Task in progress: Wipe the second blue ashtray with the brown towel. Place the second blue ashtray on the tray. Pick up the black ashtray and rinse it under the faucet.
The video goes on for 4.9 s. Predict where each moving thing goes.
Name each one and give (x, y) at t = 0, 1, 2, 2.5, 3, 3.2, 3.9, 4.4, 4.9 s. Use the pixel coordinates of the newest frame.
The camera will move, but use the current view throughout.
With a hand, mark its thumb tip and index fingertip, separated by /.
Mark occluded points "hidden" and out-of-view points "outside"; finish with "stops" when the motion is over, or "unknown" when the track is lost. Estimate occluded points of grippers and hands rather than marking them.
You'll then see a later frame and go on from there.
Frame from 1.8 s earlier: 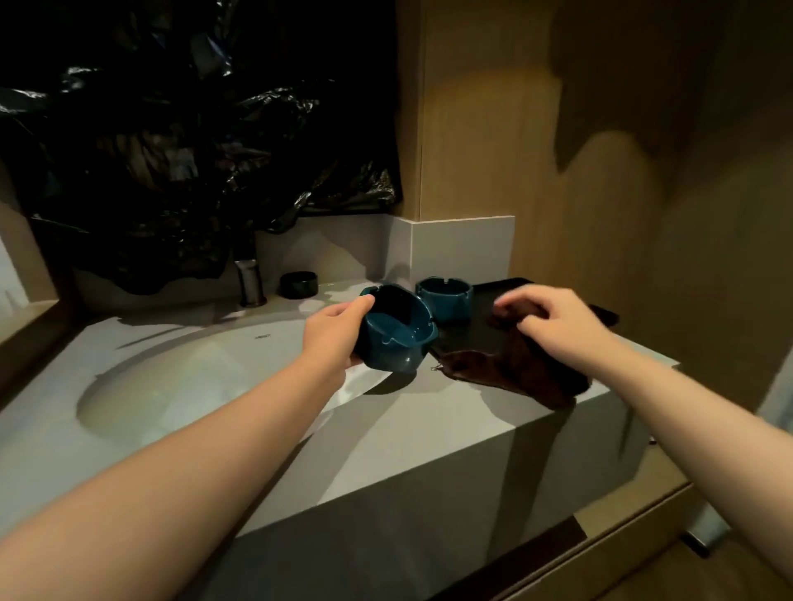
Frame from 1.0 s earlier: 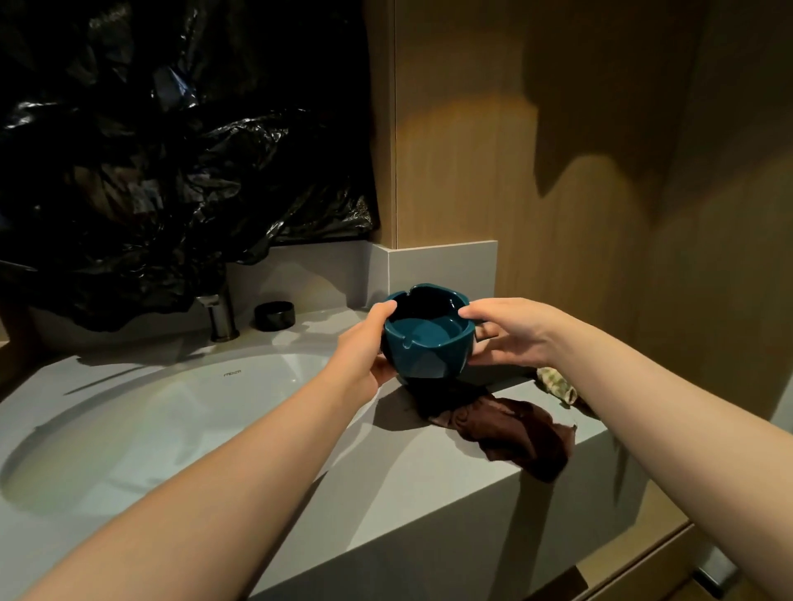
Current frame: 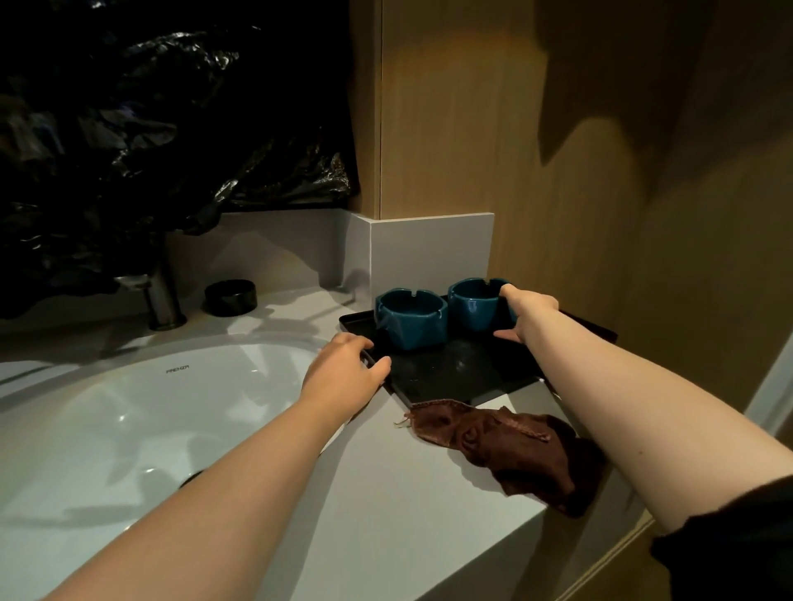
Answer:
black round ashtray: (230, 297) (230, 297) (221, 307) (160, 374) (155, 373) (155, 367) (157, 365) (156, 366) (149, 355)
faucet lever handle: (144, 247) (144, 247) (144, 247) (144, 247) (144, 247) (148, 234) (143, 227) (139, 226) (128, 225)
left hand: (386, 349)/(370, 331) (272, 357)/(270, 338) (148, 387)/(163, 376) (130, 359)/(147, 369) (129, 364)/(132, 373) (128, 357)/(134, 369) (126, 353)/(136, 366) (127, 355)/(134, 369) (118, 358)/(131, 358)
right hand: (491, 294)/(513, 301) (377, 286)/(396, 264) (230, 306)/(230, 306) (184, 369)/(168, 365) (194, 247)/(195, 213) (175, 232)/(178, 218) (183, 218)/(175, 217) (173, 214)/(175, 213) (204, 312)/(200, 309)

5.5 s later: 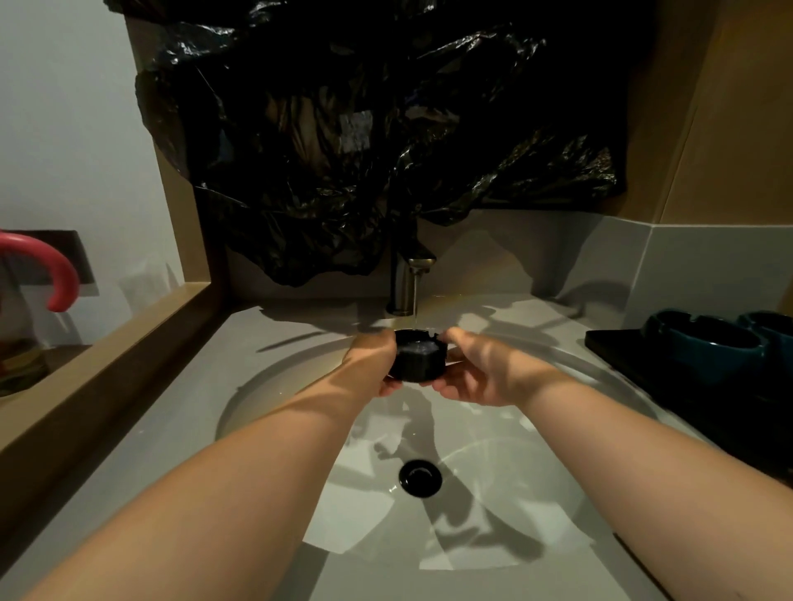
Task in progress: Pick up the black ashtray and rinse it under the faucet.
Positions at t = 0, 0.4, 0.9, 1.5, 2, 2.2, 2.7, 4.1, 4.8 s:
black round ashtray: (418, 354) (412, 336) (426, 355) (419, 366) (421, 353) stops
left hand: (394, 330)/(399, 357) (389, 326)/(395, 337) (400, 347)/(410, 364) (399, 368)/(406, 338) (407, 372)/(403, 345) (410, 366)/(397, 340) (415, 356)/(405, 329) (409, 342)/(404, 324) (405, 355)/(412, 324)
right hand: (433, 339)/(426, 362) (426, 334)/(424, 320) (433, 331)/(441, 353) (424, 357)/(422, 333) (441, 337)/(429, 322) (431, 341)/(415, 305) (427, 352)/(407, 309) (426, 338)/(429, 341) (429, 332)/(427, 337)

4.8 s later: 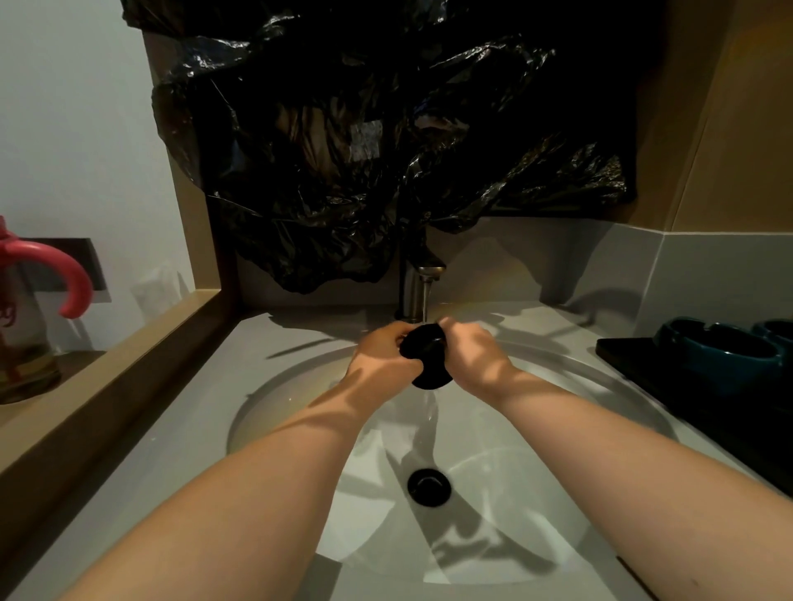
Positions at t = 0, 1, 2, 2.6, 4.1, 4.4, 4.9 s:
left hand: (415, 363)/(421, 332) (403, 332)/(409, 348) (406, 330)/(419, 343) (399, 335)/(408, 363) (407, 333)/(410, 344) (412, 346)/(404, 341) (410, 355)/(400, 332)
right hand: (438, 340)/(436, 344) (436, 372)/(395, 344) (455, 361)/(433, 364) (443, 351)/(441, 350) (444, 316)/(445, 341) (441, 330)/(437, 318) (429, 328)/(435, 311)

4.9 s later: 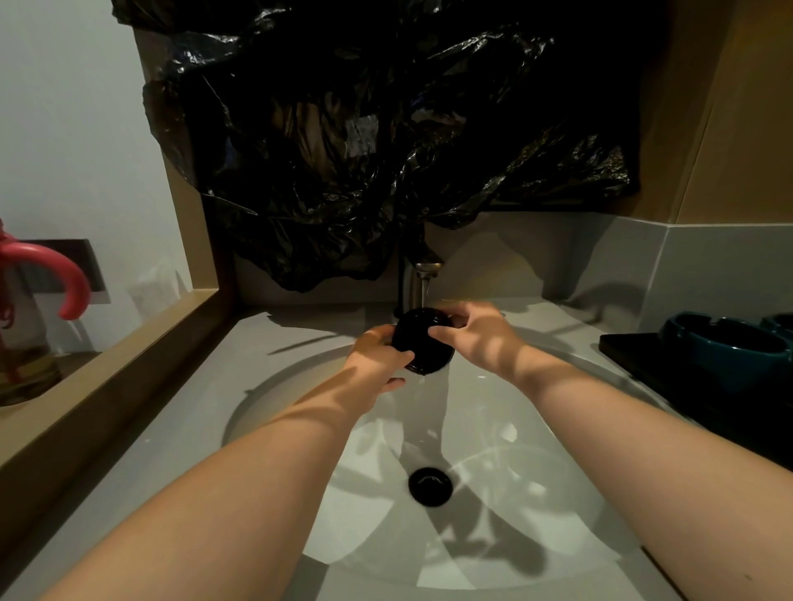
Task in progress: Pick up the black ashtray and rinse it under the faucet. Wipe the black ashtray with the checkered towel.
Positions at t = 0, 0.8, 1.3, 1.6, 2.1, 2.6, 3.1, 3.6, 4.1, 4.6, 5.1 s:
black round ashtray: (424, 341) (422, 346) (428, 339) (423, 336) (440, 340) (444, 339) (463, 408) (564, 384) (626, 394) (530, 364) (421, 356)
checkered towel: hidden hidden hidden hidden hidden hidden hidden outside outside outside (560, 363)
left hand: (409, 354)/(399, 330) (403, 332)/(398, 342) (389, 329)/(411, 364) (397, 319)/(410, 334) (428, 344)/(427, 340) (440, 355)/(432, 329) (430, 416)/(455, 403) (553, 368)/(536, 382) (606, 384)/(590, 390) (514, 348)/(495, 358) (400, 347)/(395, 353)
right hand: (428, 326)/(434, 308) (436, 330)/(439, 346) (453, 341)/(445, 326) (453, 343)/(442, 325) (462, 249)/(439, 189) (487, 314)/(460, 266) (504, 424)/(481, 369) (715, 388)/(686, 347) outside (742, 347)/(753, 357) (528, 343)/(533, 327)

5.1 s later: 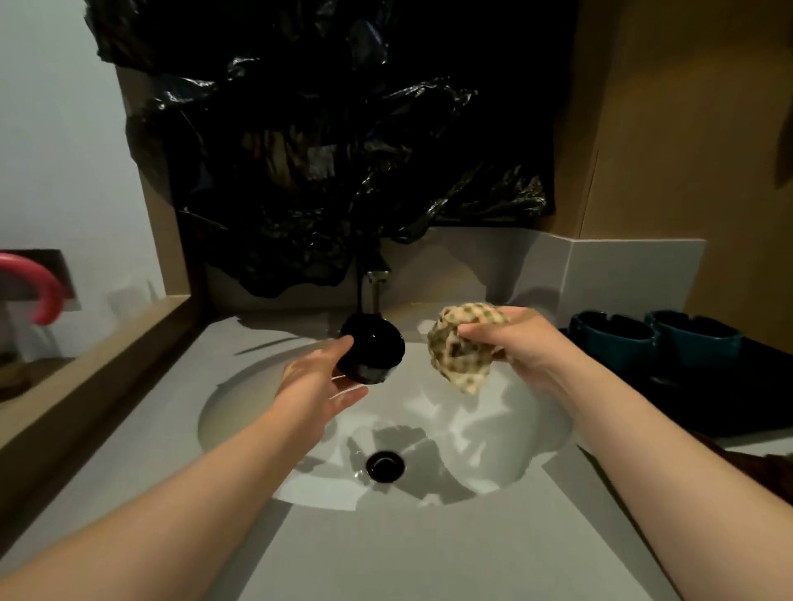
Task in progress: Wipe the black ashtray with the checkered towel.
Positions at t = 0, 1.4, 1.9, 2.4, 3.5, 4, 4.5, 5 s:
black round ashtray: (370, 348) (429, 354) (399, 375) (399, 383) (393, 365) (397, 365) (400, 359) (403, 348)
checkered towel: (463, 344) (489, 407) (462, 360) (424, 377) (424, 368) (428, 365) (444, 372) (445, 372)
left hand: (352, 341)/(350, 347) (404, 384)/(404, 335) (390, 384)/(391, 342) (397, 386)/(400, 354) (395, 369)/(390, 338) (397, 372)/(390, 343) (396, 370)/(391, 338) (398, 362)/(386, 335)
right hand: (454, 334)/(461, 323) (483, 384)/(449, 366) (447, 335)/(455, 312) (423, 353)/(404, 348) (403, 367)/(398, 323) (432, 348)/(405, 324) (441, 342)/(420, 313) (435, 338)/(426, 304)

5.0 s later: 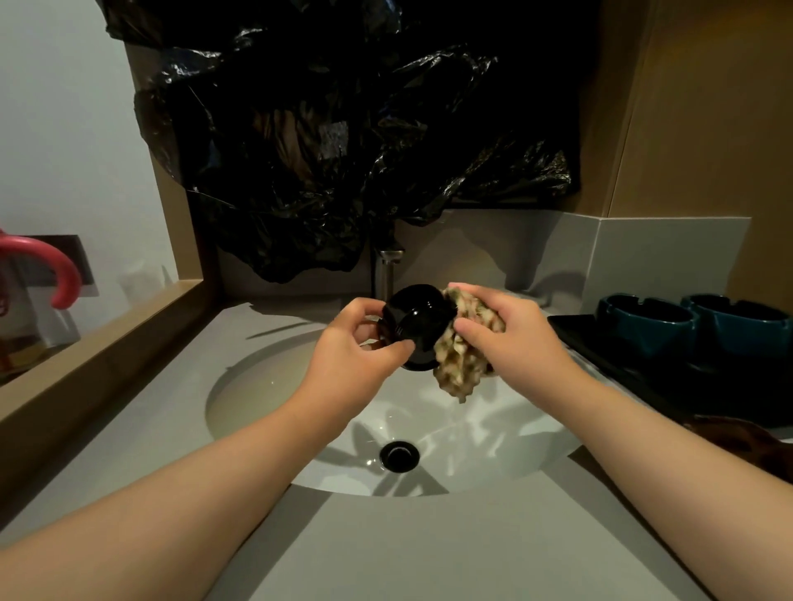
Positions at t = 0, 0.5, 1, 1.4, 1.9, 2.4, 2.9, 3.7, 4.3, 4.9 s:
black round ashtray: (418, 327) (427, 369) (416, 356) (422, 348) (425, 332) (419, 321) (428, 357) (415, 351) (424, 342) (422, 332)
checkered towel: (463, 346) (455, 352) (437, 325) (446, 319) (471, 323) (490, 345) (496, 364) (454, 328) (479, 334) (513, 368)
left hand: (412, 342)/(399, 313) (421, 377)/(419, 349) (418, 364)/(410, 336) (420, 360)/(410, 328) (416, 353)/(402, 326) (406, 344)/(392, 321) (430, 379)/(425, 335) (419, 362)/(409, 333) (425, 364)/(414, 338) (418, 355)/(403, 333)
right hand: (452, 317)/(442, 281) (447, 355)/(420, 313) (429, 331)/(413, 312) (446, 321)/(424, 310) (457, 305)/(432, 286) (464, 310)/(456, 285) (450, 358)/(435, 316) (441, 321)/(426, 314) (461, 308)/(443, 294) (462, 334)/(449, 293)

